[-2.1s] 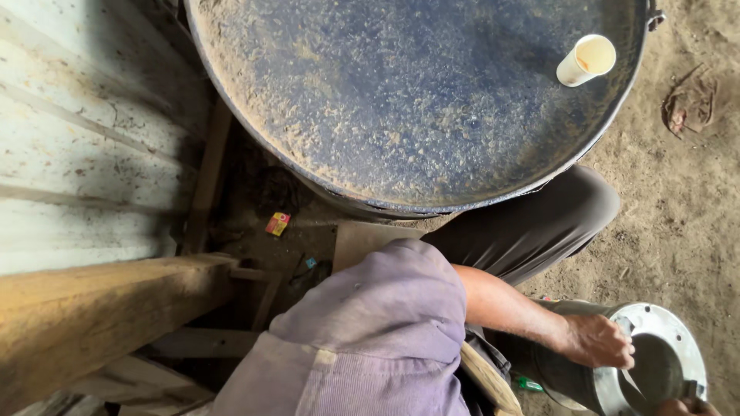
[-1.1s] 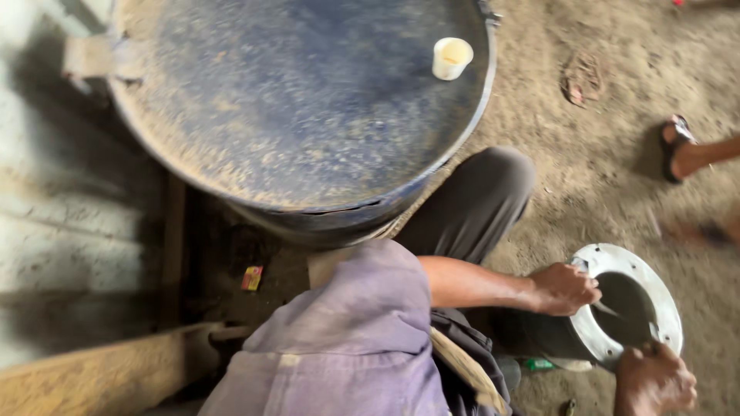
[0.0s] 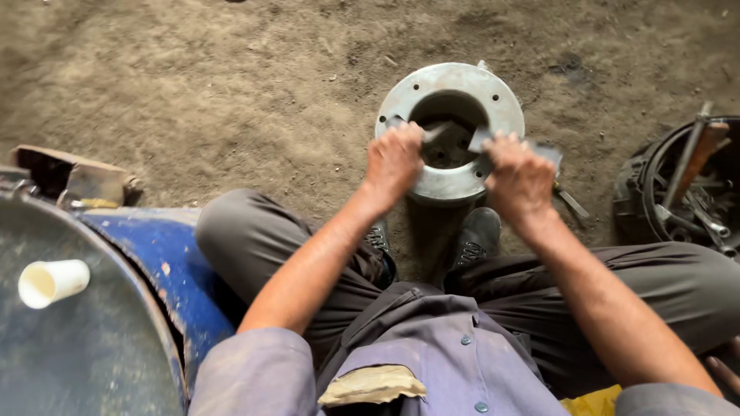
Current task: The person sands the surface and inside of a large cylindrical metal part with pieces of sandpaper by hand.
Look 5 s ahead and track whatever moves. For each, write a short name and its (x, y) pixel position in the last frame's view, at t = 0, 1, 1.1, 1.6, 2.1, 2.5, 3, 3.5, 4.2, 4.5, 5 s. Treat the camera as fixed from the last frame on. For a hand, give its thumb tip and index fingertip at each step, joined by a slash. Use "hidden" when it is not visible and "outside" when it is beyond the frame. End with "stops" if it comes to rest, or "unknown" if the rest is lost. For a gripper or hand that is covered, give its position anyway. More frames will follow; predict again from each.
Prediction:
pointed grey sandpaper piece: (410, 129) (412, 129) (413, 121) (407, 115) (415, 134) (442, 158) (421, 159) (464, 188) (407, 145) (407, 148) (410, 135)
rectangular grey sandpaper strip: (515, 149) (508, 134) (514, 106) (500, 179) (495, 177) (525, 125) (511, 172) (534, 151) (502, 175) (517, 148) (525, 152)
left hand: (411, 140)/(416, 138) (410, 133)/(414, 123) (410, 129)/(415, 118) (404, 127)/(410, 109) (413, 144)/(418, 128) (443, 176)/(455, 162) (421, 175)/(429, 160) (454, 199)/(464, 182) (409, 154)/(410, 152) (410, 155)/(407, 144) (410, 143)/(417, 133)
right hand: (498, 161)/(484, 142) (495, 142)/(484, 124) (493, 109)/(491, 99) (496, 179)/(478, 161) (488, 173)/(475, 161) (513, 125)/(504, 118) (489, 175)/(481, 159) (510, 155)/(504, 144) (493, 177)/(476, 163) (503, 157)/(487, 144) (508, 163)/(500, 152)

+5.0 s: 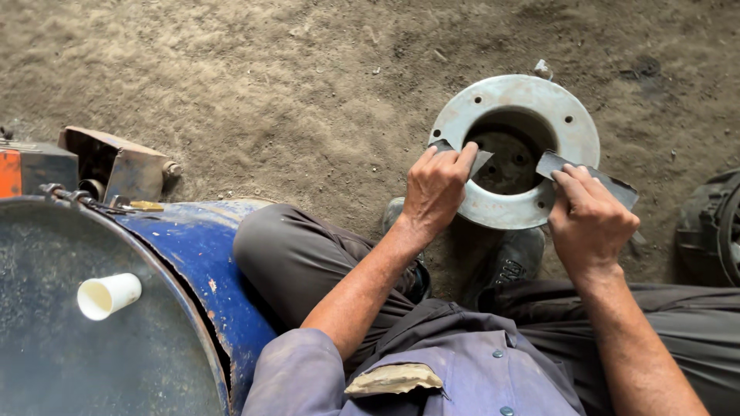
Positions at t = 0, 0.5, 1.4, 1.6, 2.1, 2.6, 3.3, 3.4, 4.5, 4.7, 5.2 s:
pointed grey sandpaper piece: (459, 154) (471, 152) (479, 143) (477, 142) (474, 139) (478, 144) (480, 149) (474, 143) (500, 198) (456, 135) (484, 196)
rectangular grey sandpaper strip: (587, 179) (605, 172) (615, 167) (611, 169) (598, 179) (615, 178) (604, 170) (601, 182) (595, 183) (559, 200) (551, 197)
left hand: (458, 162)/(467, 152) (482, 158)/(476, 161) (486, 155)/(484, 160) (481, 156)/(483, 160) (475, 150)/(479, 155) (481, 157)/(484, 159) (481, 161)/(483, 166) (478, 155)/(481, 160) (503, 217)/(497, 212) (459, 150)/(458, 149) (484, 201)/(485, 190)
right hand: (565, 189)/(558, 176) (588, 190)/(578, 175) (597, 180)/(593, 167) (594, 182)/(590, 169) (581, 183)/(580, 173) (597, 185)/(596, 175) (594, 184)/(595, 175) (585, 191)/(586, 184) (573, 187)/(571, 178) (543, 210)/(535, 194) (544, 211)/(527, 186)

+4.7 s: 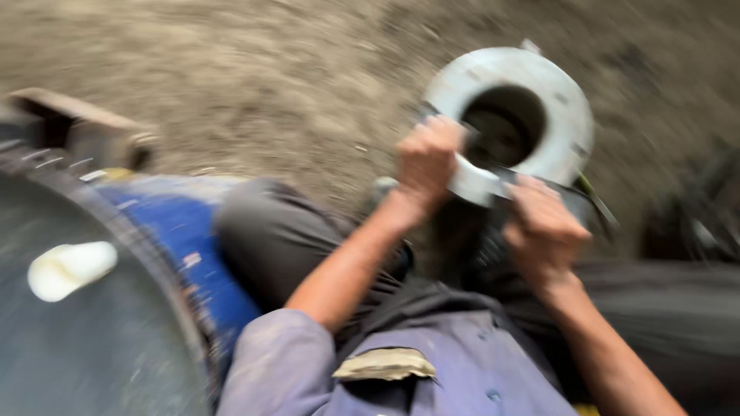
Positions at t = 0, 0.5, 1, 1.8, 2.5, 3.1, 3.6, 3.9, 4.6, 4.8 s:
pointed grey sandpaper piece: (445, 127) (472, 187) (469, 189) (432, 111) (497, 84) (507, 88) (479, 78) (544, 87) (442, 108) (444, 133)
rectangular grey sandpaper strip: (541, 193) (534, 190) (521, 185) (568, 148) (568, 128) (569, 130) (568, 131) (576, 135) (557, 119) (551, 91)
left hand: (447, 143)/(447, 141) (471, 192)/(473, 182) (472, 200)/(473, 196) (438, 120)/(442, 120) (490, 108)/(506, 98) (495, 110)/(514, 101) (484, 101)/(493, 95) (534, 121)/(541, 112) (438, 123)/(442, 128) (446, 150)/(446, 151)
right hand: (526, 203)/(519, 187) (527, 204)/(511, 180) (514, 196)/(502, 174) (542, 148)/(539, 135) (546, 130)/(543, 116) (541, 135)/(544, 119) (540, 138)/(543, 120) (536, 133)/(547, 121) (524, 128)/(528, 109) (527, 98)/(530, 99)

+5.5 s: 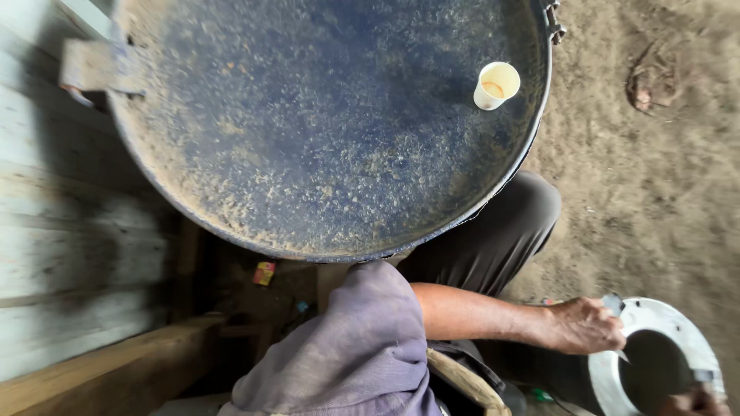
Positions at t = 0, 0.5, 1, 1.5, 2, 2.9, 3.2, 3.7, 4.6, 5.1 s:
pointed grey sandpaper piece: (615, 324) (618, 340) (619, 339) (606, 330) (618, 319) (637, 323) (629, 348) (632, 354) (632, 354) (623, 337)
rectangular grey sandpaper strip: (690, 404) (700, 403) outside outside outside outside (679, 409) outside outside outside
left hand: (611, 341)/(605, 335) (614, 366)/(610, 355) (611, 357)/(606, 350) (593, 337)/(589, 333) (603, 319)/(605, 322) (620, 319)/(629, 327) (614, 344)/(628, 353) (603, 345)/(642, 367) (619, 348)/(631, 357) (614, 334)/(636, 336)

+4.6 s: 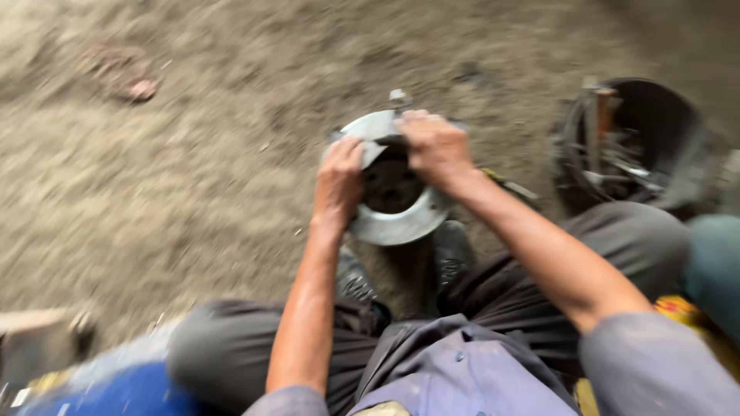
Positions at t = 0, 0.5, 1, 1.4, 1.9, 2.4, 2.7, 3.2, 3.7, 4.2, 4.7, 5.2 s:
pointed grey sandpaper piece: (358, 147) (345, 151) (336, 153) (333, 153) (328, 155) (327, 156) (331, 153) (325, 154) (327, 154) (334, 159) (344, 177) (366, 224)
rectangular grey sandpaper strip: (430, 122) (425, 126) (436, 158) (403, 110) (345, 114) (428, 118) (353, 108) (432, 123) (439, 131) (432, 142) (429, 129) (433, 131)
left hand: (355, 160)/(362, 146) (343, 160)/(342, 139) (338, 166)/(337, 144) (337, 163)/(334, 140) (337, 166)/(332, 150) (337, 167)/(333, 152) (339, 167)/(335, 148) (338, 164)/(333, 149) (339, 163)/(336, 148) (335, 171)/(339, 155) (336, 188)/(344, 175) (360, 229)/(364, 217)
right hand: (416, 142)/(401, 123) (415, 144)/(396, 123) (428, 169)/(409, 142) (397, 128)/(379, 107) (346, 127)/(330, 121) (421, 129)/(405, 108) (351, 118)/(336, 111) (424, 124)/(408, 110) (429, 143)/(410, 125) (432, 159)/(415, 137) (419, 135)/(411, 128) (418, 142)/(414, 133)

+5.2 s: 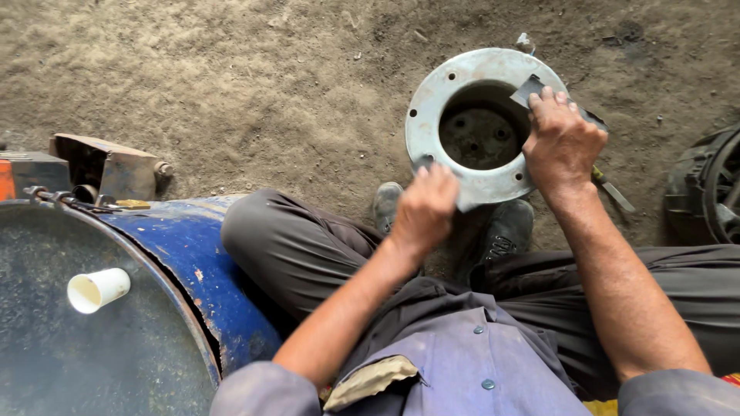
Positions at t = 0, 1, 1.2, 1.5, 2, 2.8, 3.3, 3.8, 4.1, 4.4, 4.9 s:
pointed grey sandpaper piece: (445, 181) (425, 139) (462, 171) (435, 154) (461, 172) (428, 150) (428, 139) (439, 139) (433, 89) (440, 90) (441, 113)
rectangular grey sandpaper strip: (558, 105) (533, 133) (545, 112) (537, 141) (547, 140) (530, 177) (549, 152) (557, 88) (557, 111) (557, 91) (495, 55)
left hand: (437, 184)/(446, 173) (425, 156)/(430, 143) (452, 179)/(461, 173) (432, 167)/(442, 160) (451, 182)/(462, 168) (429, 164)/(435, 151) (427, 156)/(435, 138) (437, 156)/(444, 133) (437, 108)/(445, 100) (439, 103)/(448, 98) (442, 127)/(447, 108)
right hand: (534, 114)/(534, 101) (517, 139)/(507, 131) (528, 116)/(521, 110) (520, 149)/(504, 137) (523, 152)/(514, 141) (520, 180)/(510, 160) (530, 156)/(523, 141) (535, 94)/(530, 96) (530, 116)/(526, 103) (525, 92)/(526, 90) (477, 71)/(470, 62)

